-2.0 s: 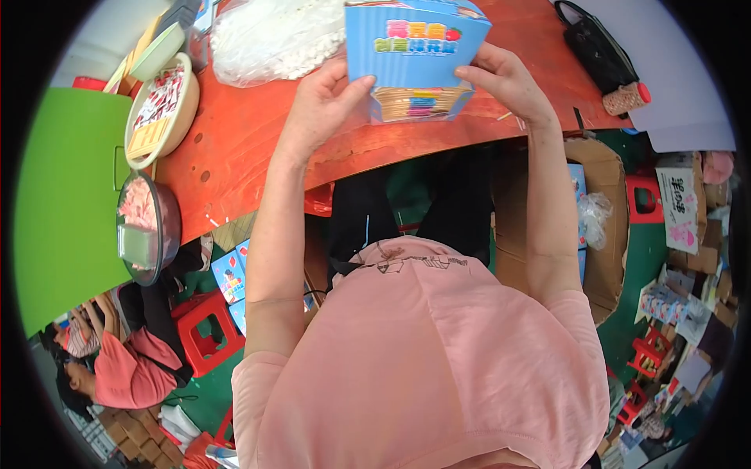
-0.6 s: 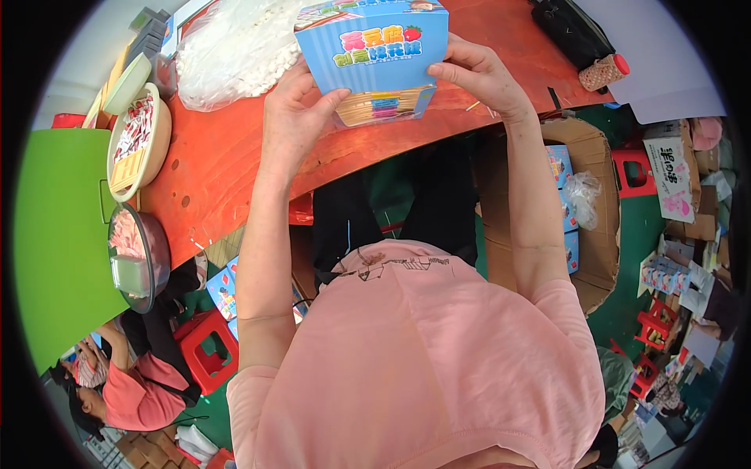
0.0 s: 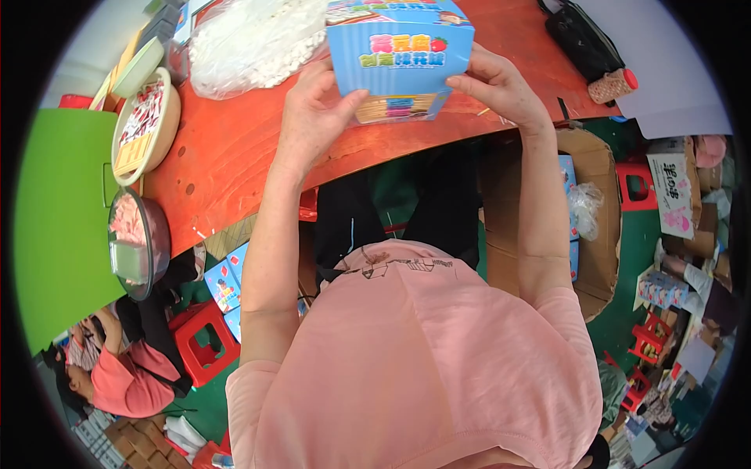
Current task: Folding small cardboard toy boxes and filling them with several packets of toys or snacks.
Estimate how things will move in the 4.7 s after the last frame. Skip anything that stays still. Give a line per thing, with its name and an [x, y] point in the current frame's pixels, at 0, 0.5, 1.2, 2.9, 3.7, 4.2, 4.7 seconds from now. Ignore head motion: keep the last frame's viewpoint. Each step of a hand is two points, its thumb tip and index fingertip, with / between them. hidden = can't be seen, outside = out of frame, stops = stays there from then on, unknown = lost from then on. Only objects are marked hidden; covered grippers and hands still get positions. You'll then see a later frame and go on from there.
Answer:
blue printed cardboard snack box: [399, 50] [403, 52] [402, 55] [397, 59] [398, 66] stops
left hand: [357, 93]/[355, 77] [343, 91]/[347, 84] [354, 96]/[350, 91] [373, 92]/[359, 60] [372, 88]/[360, 65] [366, 73]/[361, 70] [358, 70]/[353, 79]
right hand: [450, 83]/[436, 64] [453, 80]/[439, 58] [452, 78]/[438, 63] [450, 77]/[443, 75] stops

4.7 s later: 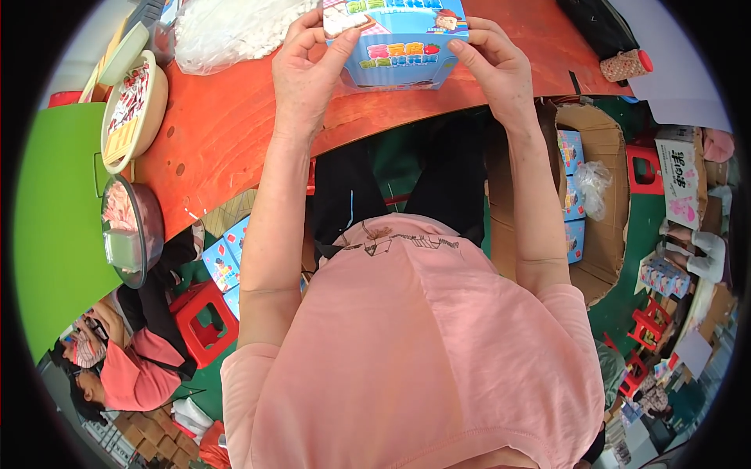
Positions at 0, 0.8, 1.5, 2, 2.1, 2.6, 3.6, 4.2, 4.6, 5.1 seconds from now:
left hand: [351, 32]/[346, 42] [384, 47]/[348, 18] [396, 58]/[384, 24] [398, 57]/[390, 23] [398, 55]/[375, 24] [391, 61]/[388, 24] [393, 71]/[392, 34] [386, 73]/[376, 31] [352, 82]/[333, 35] [354, 71]/[356, 38]
right hand: [453, 46]/[449, 43] [452, 55]/[458, 55] [453, 55]/[457, 50] [455, 54]/[453, 49] [455, 55]/[452, 49] [442, 73]/[453, 49] [432, 85]/[481, 49] [423, 62]/[408, 34] [408, 67]/[361, 45] [421, 66]/[368, 39]

